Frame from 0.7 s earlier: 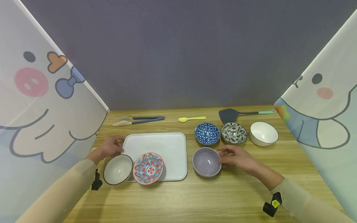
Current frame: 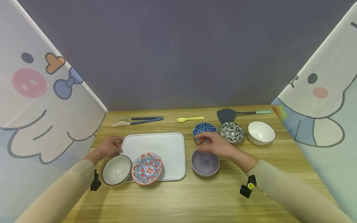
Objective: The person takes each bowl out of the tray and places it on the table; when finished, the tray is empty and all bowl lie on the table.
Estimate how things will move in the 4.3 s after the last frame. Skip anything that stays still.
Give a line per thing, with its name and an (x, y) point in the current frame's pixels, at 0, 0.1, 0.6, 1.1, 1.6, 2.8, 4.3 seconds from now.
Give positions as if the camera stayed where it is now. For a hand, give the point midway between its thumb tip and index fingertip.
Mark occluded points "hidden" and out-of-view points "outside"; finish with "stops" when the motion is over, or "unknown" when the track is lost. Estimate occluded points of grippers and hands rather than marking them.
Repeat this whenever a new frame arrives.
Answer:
red and blue patterned bowl: (147, 169) (147, 169) (147, 169) (147, 169) (147, 169) (148, 169) (162, 162)
right hand: (196, 145) (190, 146) (165, 156) (157, 161) (152, 165) (152, 167) (172, 155)

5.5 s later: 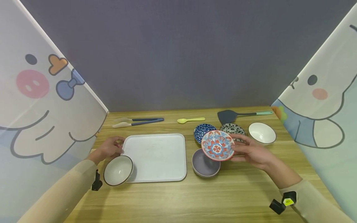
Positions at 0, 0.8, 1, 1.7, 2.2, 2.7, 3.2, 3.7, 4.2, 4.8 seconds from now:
red and blue patterned bowl: (218, 146) (237, 154) (237, 155) (235, 160) (236, 162) stops
right hand: (232, 143) (257, 155) (256, 157) (254, 162) (254, 163) (254, 163) (257, 151) (230, 139) (187, 140) (147, 156)

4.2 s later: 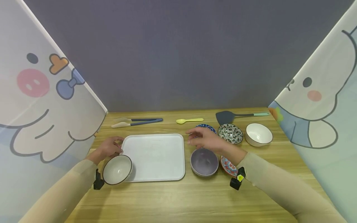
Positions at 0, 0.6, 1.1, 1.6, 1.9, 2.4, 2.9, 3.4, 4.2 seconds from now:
white bowl with dark rim: (118, 170) (118, 170) (118, 170) (118, 170) (118, 169) (118, 171) (122, 171) (129, 168) (158, 152)
right hand: (186, 140) (146, 156) (129, 164) (127, 166) (126, 167) (125, 169) (129, 169) (136, 165) (166, 148)

